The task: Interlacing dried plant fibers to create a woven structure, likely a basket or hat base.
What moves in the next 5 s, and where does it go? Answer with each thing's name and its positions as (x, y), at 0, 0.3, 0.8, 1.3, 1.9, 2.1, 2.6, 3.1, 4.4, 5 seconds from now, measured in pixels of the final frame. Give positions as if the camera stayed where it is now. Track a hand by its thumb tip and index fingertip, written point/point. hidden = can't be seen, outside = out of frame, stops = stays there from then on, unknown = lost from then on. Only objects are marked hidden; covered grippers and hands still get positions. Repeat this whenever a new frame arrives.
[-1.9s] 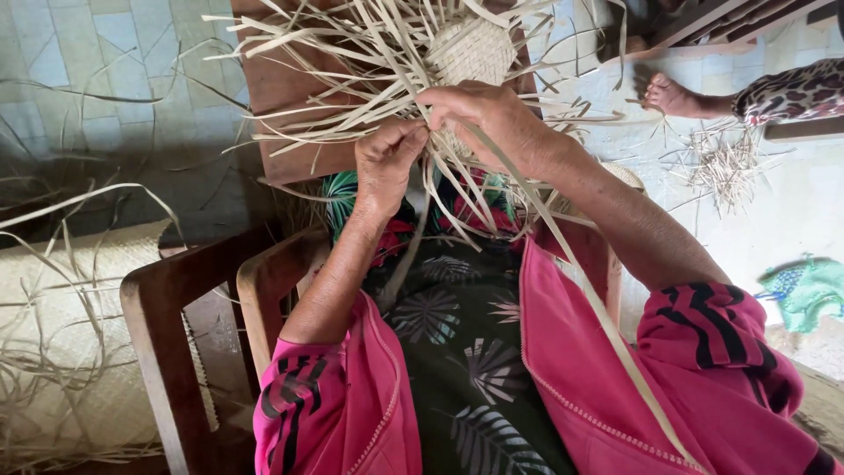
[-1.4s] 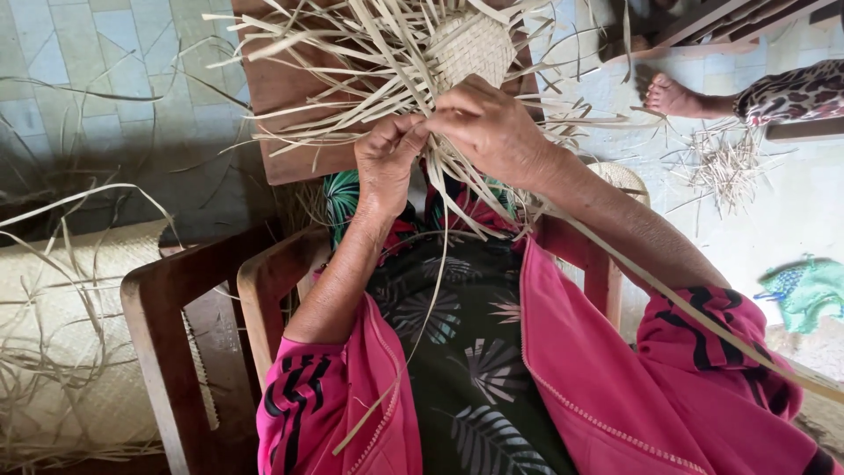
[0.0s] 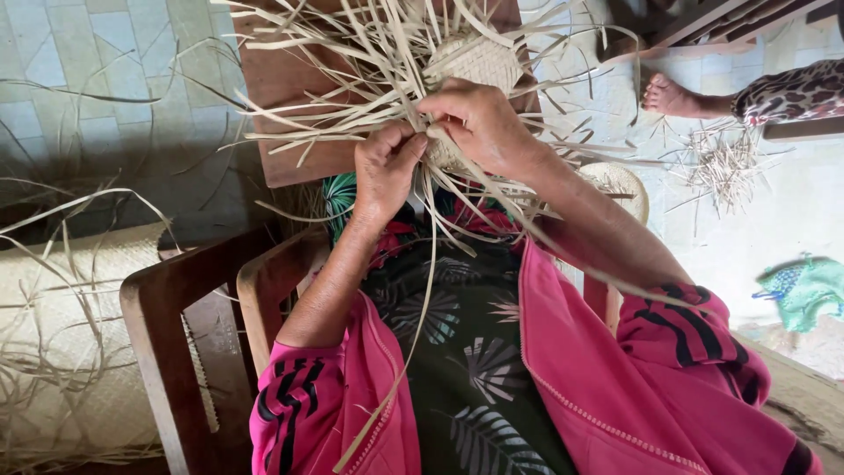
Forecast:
partly woven straw basket with loose strands: (468, 77) (467, 84) (469, 87) (474, 83) (467, 85) (463, 85) (454, 105) (389, 82) (414, 52) (404, 57)
left hand: (427, 135)/(427, 144) (422, 134)/(423, 150) (434, 146)/(425, 151) (433, 135)/(419, 153) (427, 131)/(429, 124) (425, 136)/(423, 145) (408, 136)/(401, 136) (352, 133)/(337, 158) (387, 116)/(370, 112) (383, 100)/(379, 121)
right hand: (437, 124)/(417, 109) (430, 148)/(422, 142) (439, 142)/(434, 141) (407, 114)/(414, 121) (417, 128)/(408, 116) (423, 103)/(421, 105) (434, 175)/(434, 180) (393, 178)/(385, 162) (394, 112)/(393, 113) (383, 115)/(380, 96)

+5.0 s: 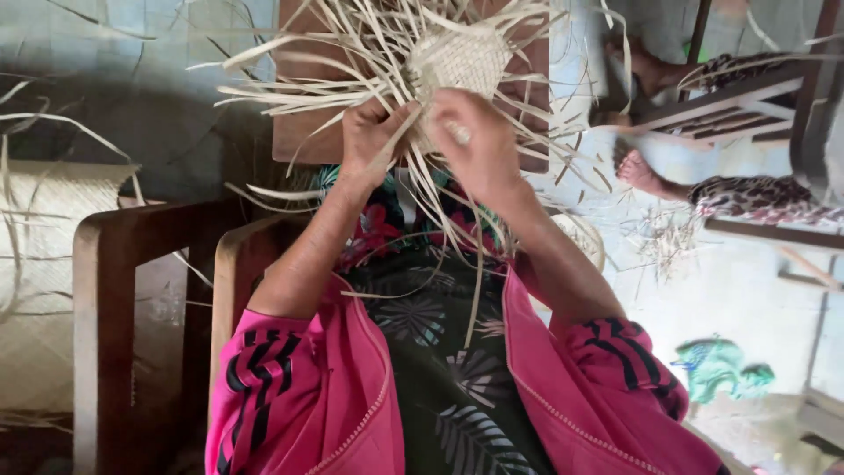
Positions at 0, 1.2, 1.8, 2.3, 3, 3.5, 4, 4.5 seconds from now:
partly woven straw basket with loose strands: (456, 74) (504, 102) (486, 108) (487, 113) (483, 109) (486, 95) stops
left hand: (420, 108)/(410, 126) (469, 132)/(458, 151) (444, 137)/(435, 156) (444, 151)/(425, 162) (419, 149)/(424, 146) (425, 144)/(430, 146) (436, 143)/(438, 141) (438, 142)/(436, 133)
right hand: (427, 121)/(430, 102) (450, 164)/(459, 180) (431, 169)/(441, 187) (434, 166)/(442, 190) (443, 173)/(454, 201) (433, 167)/(430, 141) (426, 135)/(431, 141) (443, 138)/(430, 139)

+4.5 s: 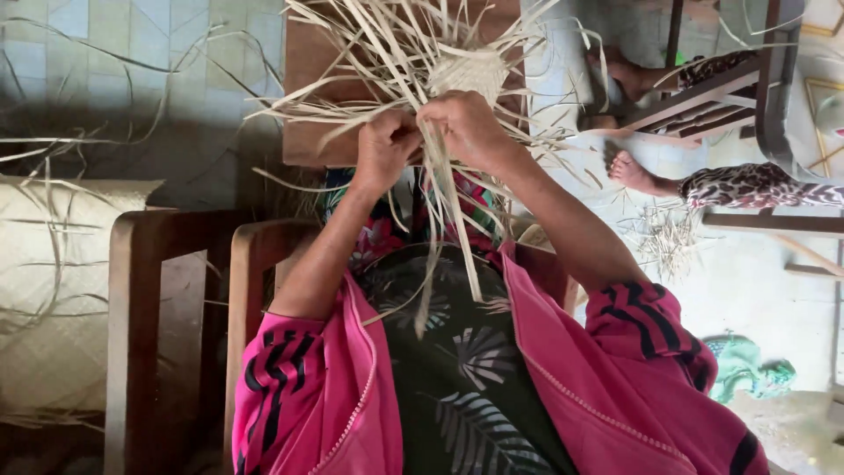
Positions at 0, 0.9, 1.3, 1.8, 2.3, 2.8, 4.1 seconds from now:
left hand: (425, 131)/(422, 123) (441, 133)/(439, 125) (427, 128)/(429, 134) (432, 116)/(433, 126) (432, 129)/(421, 139) (436, 126)/(436, 137) (433, 120)/(436, 120)
right hand: (428, 126)/(415, 128) (455, 134)/(431, 108) (444, 121)/(427, 115) (434, 118)/(441, 121) (430, 124)/(427, 120) (428, 111)/(426, 117) (425, 108)/(430, 115)

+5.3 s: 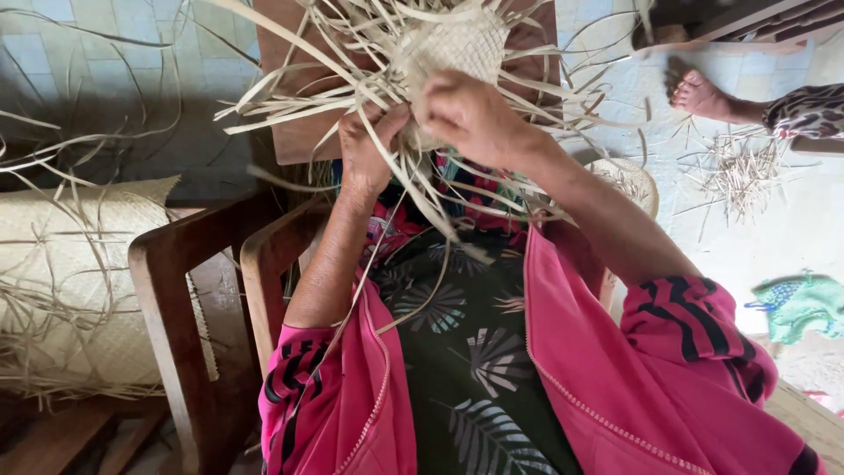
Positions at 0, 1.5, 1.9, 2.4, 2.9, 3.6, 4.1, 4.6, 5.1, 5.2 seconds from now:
partly woven straw basket with loose strands: (452, 61) (456, 56) (459, 72) (460, 67) (463, 75) stops
left hand: (407, 106)/(411, 128) (420, 111)/(406, 111) (418, 95)/(410, 124) (417, 101)/(413, 130) (348, 91)/(371, 125) (400, 124)/(409, 118) (424, 124)/(420, 121) (417, 120)/(414, 123) (425, 111)/(418, 121) (425, 109)/(419, 120)
right hand: (420, 123)/(431, 133) (434, 103)/(424, 112) (389, 159)/(387, 162) (427, 116)/(443, 109) (429, 136)/(448, 159) (420, 137)/(428, 157) (427, 139)/(443, 158) (424, 140)/(438, 153) (423, 140)/(431, 152) (423, 139)/(431, 151)

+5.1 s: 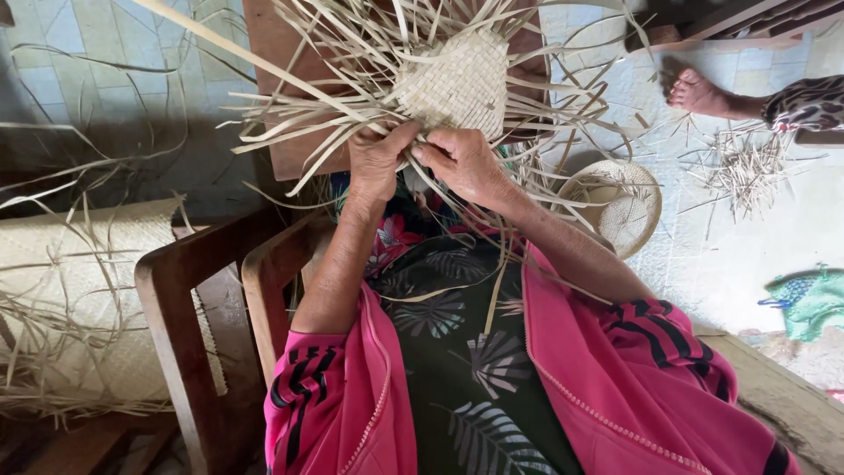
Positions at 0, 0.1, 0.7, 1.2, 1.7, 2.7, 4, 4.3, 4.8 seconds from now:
partly woven straw basket with loose strands: (452, 84) (454, 85) (453, 79) (446, 76) (443, 72) (445, 72) (436, 78) (433, 78) (443, 76)
left hand: (418, 122)/(411, 131) (418, 120)/(413, 131) (400, 131)/(396, 126) (407, 136)/(411, 134) (400, 140)/(399, 145) (413, 136)/(405, 160) (393, 139)/(406, 150) (393, 133)/(406, 145) (406, 134)/(409, 137)
right hand: (417, 150)/(426, 161) (418, 149)/(426, 160) (417, 139)/(424, 152) (419, 142)/(426, 153) (418, 129)/(417, 110) (397, 131)/(407, 137) (375, 110)/(406, 123) (397, 145)/(418, 162) (427, 127)/(436, 139)

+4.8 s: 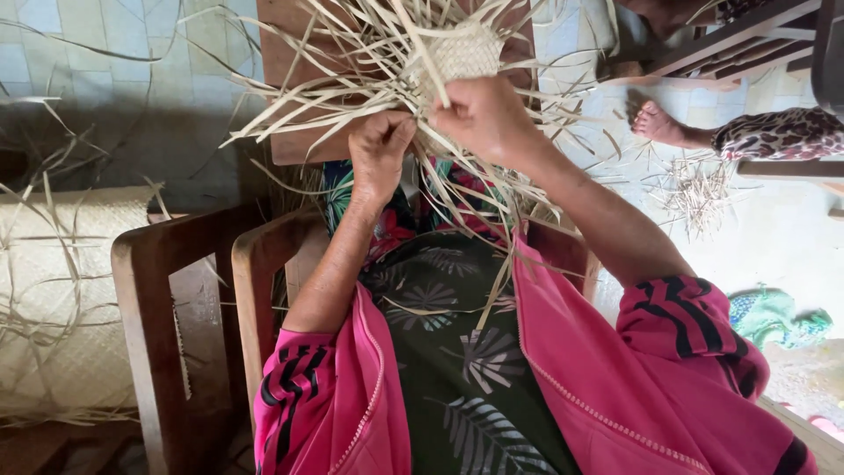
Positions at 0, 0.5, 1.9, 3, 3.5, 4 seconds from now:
partly woven straw basket with loose strands: (454, 69) (452, 69) (437, 68) (435, 68) (441, 77) (441, 76)
left hand: (414, 122)/(417, 125) (415, 123)/(412, 136) (397, 114)/(401, 137) (412, 123)/(408, 132) (403, 116)/(378, 142) (404, 118)/(405, 106)
right hand: (435, 116)/(442, 128) (427, 113)/(401, 107) (427, 132)/(456, 128) (410, 109)/(440, 136) (406, 83)/(411, 86) (415, 103)/(391, 85)

